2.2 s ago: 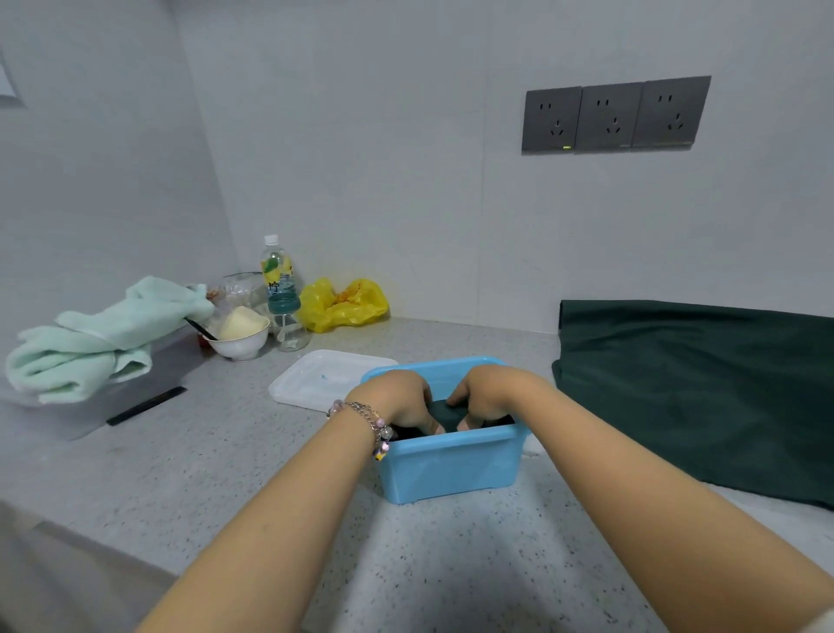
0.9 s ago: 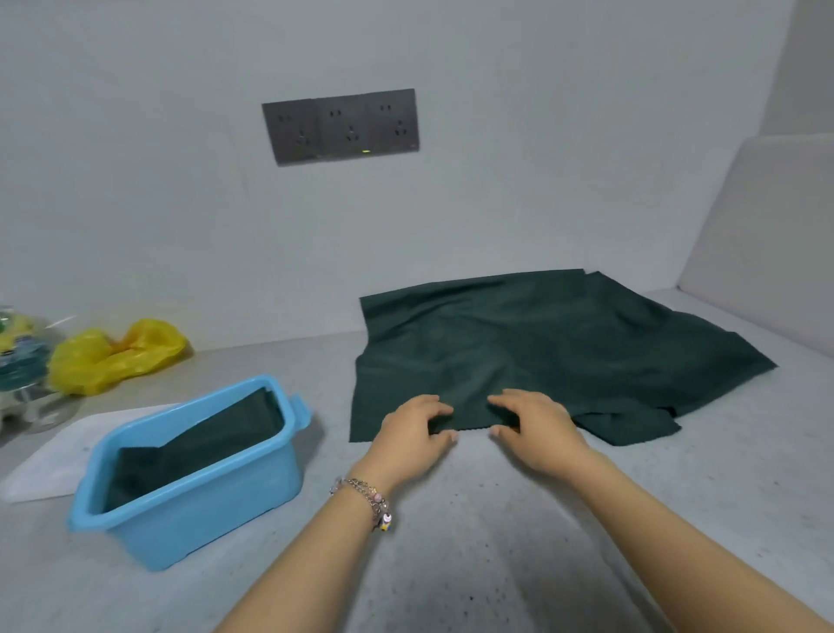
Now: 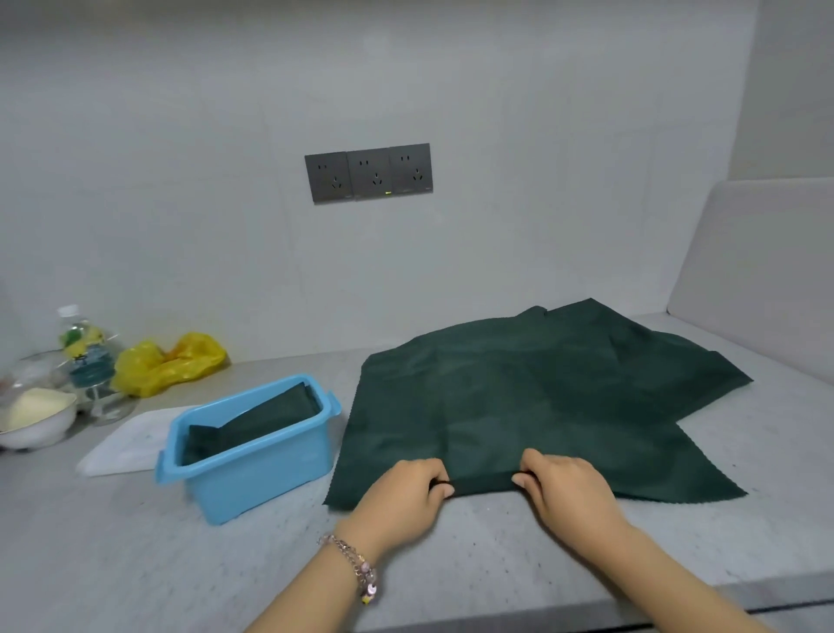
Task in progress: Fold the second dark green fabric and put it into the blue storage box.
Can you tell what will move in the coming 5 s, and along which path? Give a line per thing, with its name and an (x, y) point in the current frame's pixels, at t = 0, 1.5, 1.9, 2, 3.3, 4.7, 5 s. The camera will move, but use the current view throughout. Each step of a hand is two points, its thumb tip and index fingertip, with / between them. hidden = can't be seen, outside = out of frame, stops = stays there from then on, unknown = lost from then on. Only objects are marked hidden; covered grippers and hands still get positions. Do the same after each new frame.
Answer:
dark green fabric: (508, 420) (500, 469) (502, 477) (497, 479) (508, 486) (516, 490) (519, 495)
left hand: (449, 477)/(445, 485) (432, 447)/(433, 445) (449, 445)/(426, 440) (448, 445)/(428, 442) (446, 417)/(437, 405) (466, 507)/(470, 492) (458, 529)/(466, 513)
right hand: (511, 459)/(523, 469) (489, 441)/(493, 441) (486, 443)/(492, 440) (484, 443)/(490, 440) (481, 464)/(476, 435) (537, 507)/(535, 510) (538, 538)/(536, 536)

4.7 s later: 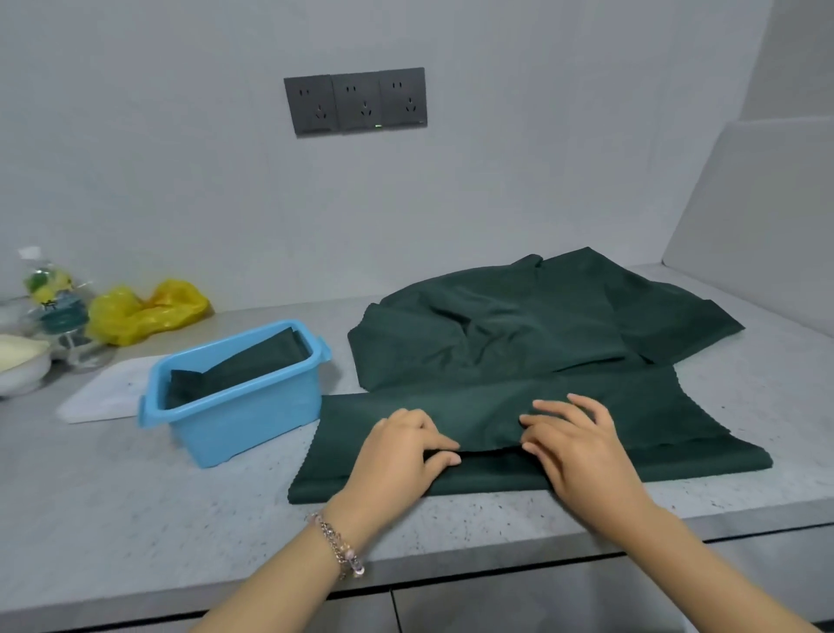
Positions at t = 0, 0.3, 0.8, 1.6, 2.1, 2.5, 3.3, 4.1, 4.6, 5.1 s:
dark green fabric: (508, 431) (512, 435) (515, 441) (517, 442) (513, 443) (517, 447) (517, 447) (517, 447) (534, 447) (536, 449)
left hand: (462, 444)/(465, 430) (454, 464)/(461, 450) (453, 486)/(457, 476) (496, 418)/(489, 387) (504, 426)/(490, 390) (507, 427)/(493, 391) (505, 426)/(491, 389) (486, 430)/(482, 394) (406, 441)/(390, 403) (408, 454)/(387, 417)
right hand: (531, 444)/(530, 446) (531, 472)/(529, 470) (537, 484)/(536, 487) (535, 491)/(536, 500) (535, 491)/(539, 499) (543, 434)/(535, 432) (601, 410)/(617, 383) (518, 418)/(511, 390) (510, 423)/(511, 393) (425, 436)/(420, 407)

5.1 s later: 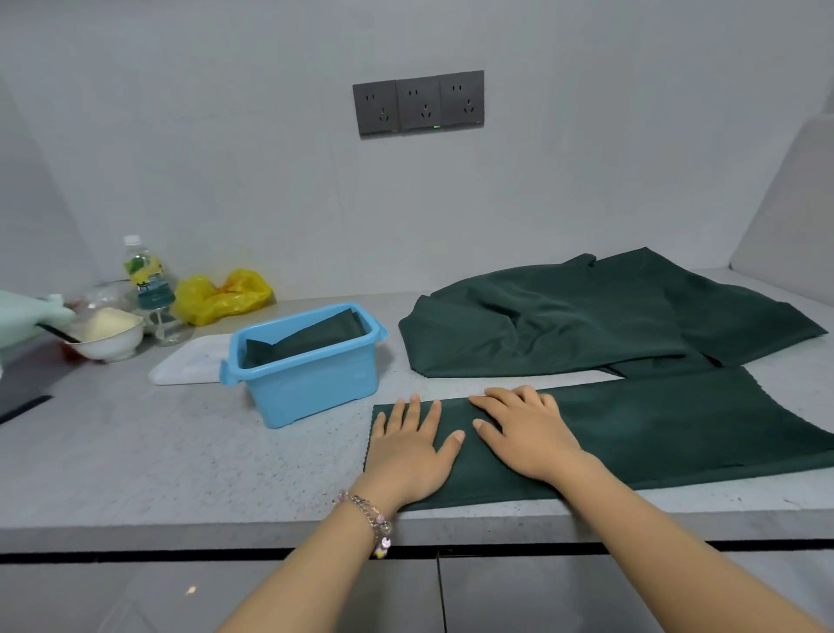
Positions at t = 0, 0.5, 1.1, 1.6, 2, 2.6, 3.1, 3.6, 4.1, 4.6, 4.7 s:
dark green fabric: (586, 437) (582, 441) (585, 432) (642, 431) (653, 443) (645, 440) (625, 440) (533, 433) (534, 433) (517, 418) (516, 417)
left hand: (457, 430)/(437, 396) (429, 425)/(415, 392) (427, 366)/(416, 341) (537, 328)/(537, 328) (599, 382)/(567, 364) (564, 410)/(562, 383) (555, 404)/(548, 416) (478, 427)/(452, 441) (478, 393)/(488, 393) (468, 371)/(458, 372) (466, 367)/(455, 371)
right hand: (474, 414)/(469, 389) (472, 414)/(470, 387) (502, 485)/(485, 397) (578, 369)/(565, 376) (622, 397)/(625, 395) (631, 434)/(613, 414) (611, 444)/(598, 417) (552, 421)/(526, 406) (565, 382)/(558, 385) (563, 375)/(567, 371) (562, 372)/(562, 375)

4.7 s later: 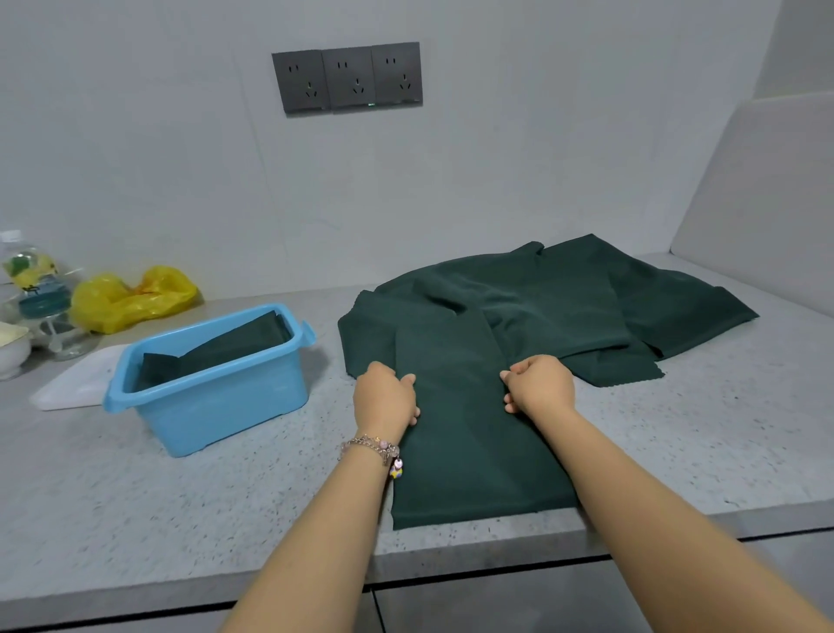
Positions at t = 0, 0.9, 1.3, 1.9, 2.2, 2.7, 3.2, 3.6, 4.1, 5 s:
dark green fabric: (461, 420) (467, 419) (470, 415) (470, 407) (475, 414) (486, 443) (484, 442) (475, 441) (469, 446) (452, 430)
left hand: (405, 371)/(394, 375) (396, 359)/(397, 363) (393, 365)/(396, 361) (406, 363)/(413, 358) (401, 378)/(413, 391) (423, 391)/(437, 405) (427, 394)/(426, 385) (473, 474)/(483, 456) (428, 472)/(430, 470) (396, 398)/(390, 402)
right hand: (506, 371)/(507, 373) (504, 360)/(503, 361) (511, 364)/(512, 358) (517, 368)/(510, 361) (535, 355)/(526, 362) (503, 398)/(497, 381) (505, 397)/(488, 383) (506, 488)/(493, 468) (511, 502)/(523, 459) (502, 386)/(514, 399)

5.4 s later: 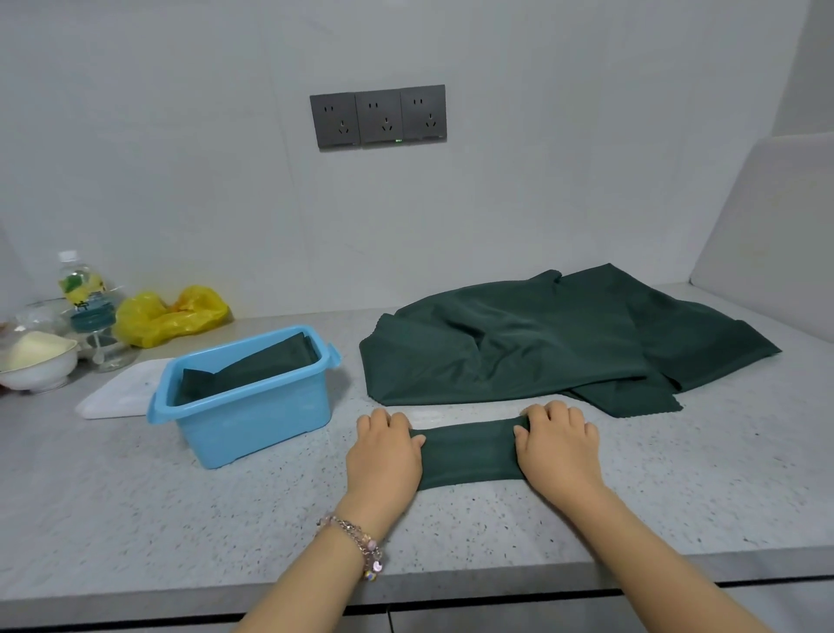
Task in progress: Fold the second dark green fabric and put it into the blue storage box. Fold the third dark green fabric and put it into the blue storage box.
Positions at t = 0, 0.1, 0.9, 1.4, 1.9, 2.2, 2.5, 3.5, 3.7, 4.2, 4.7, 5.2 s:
dark green fabric: (469, 453) (469, 451) (303, 377) (244, 338) (254, 368) (265, 377) (264, 385) (259, 371) (261, 367) (240, 368) stops
left hand: (418, 423)/(405, 421) (416, 424)/(407, 423) (230, 370)/(230, 357) (182, 363)/(183, 345) (206, 387)/(210, 376) (240, 374)/(256, 352) (243, 391)/(258, 357) (229, 355)/(240, 343) (245, 336)/(259, 329) (378, 342)/(395, 336) (482, 388)/(474, 359) (459, 402)/(444, 410)
right hand: (519, 417)/(526, 408) (518, 417)/(523, 413) (373, 350)/(356, 339) (295, 329)/(283, 320) (293, 358)/(275, 350) (272, 361)/(255, 345) (269, 377)/(258, 361) (273, 345)/(268, 333) (275, 339)/(266, 331) (396, 351)/(384, 340) (502, 392)/(501, 368) (535, 367)/(542, 383)

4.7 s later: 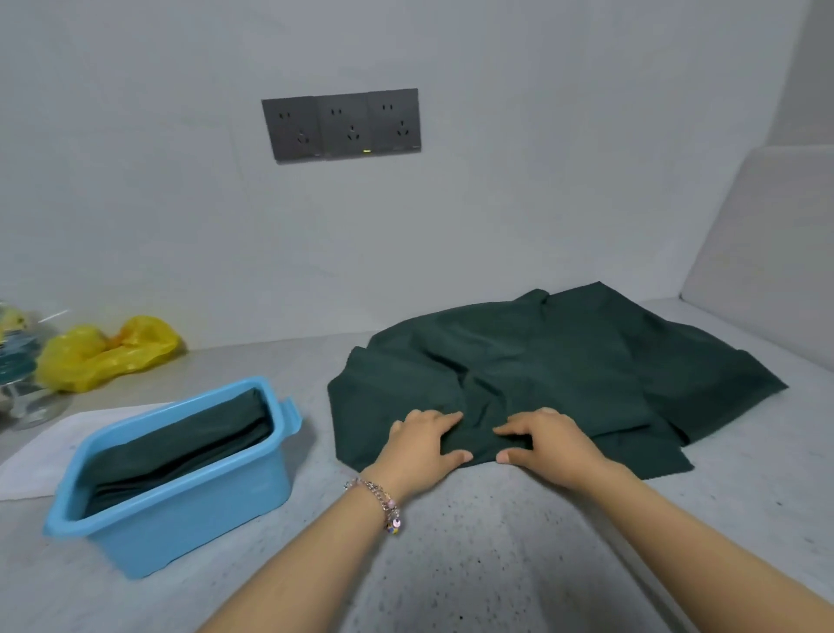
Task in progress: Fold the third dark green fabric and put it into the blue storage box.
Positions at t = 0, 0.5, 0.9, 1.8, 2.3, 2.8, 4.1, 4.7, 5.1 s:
dark green fabric: (502, 381) (499, 384) (512, 433) (526, 429) (524, 431) (534, 448) (527, 447) (500, 447) (495, 442)
left hand: (469, 447)/(460, 408) (444, 470)/(427, 482) (425, 486)/(418, 477) (456, 460)/(442, 473) (469, 402)/(457, 407) (456, 414)/(454, 412) (483, 414)/(475, 394) (537, 451)/(521, 416) (523, 455)/(511, 419)
right hand: (493, 451)/(490, 419) (529, 424)/(537, 443) (554, 460)/(582, 478) (540, 440)/(553, 461) (574, 399)/(604, 406) (558, 411)/(575, 417) (559, 416)/(580, 423) (660, 534)/(657, 496) (691, 424)/(730, 467)

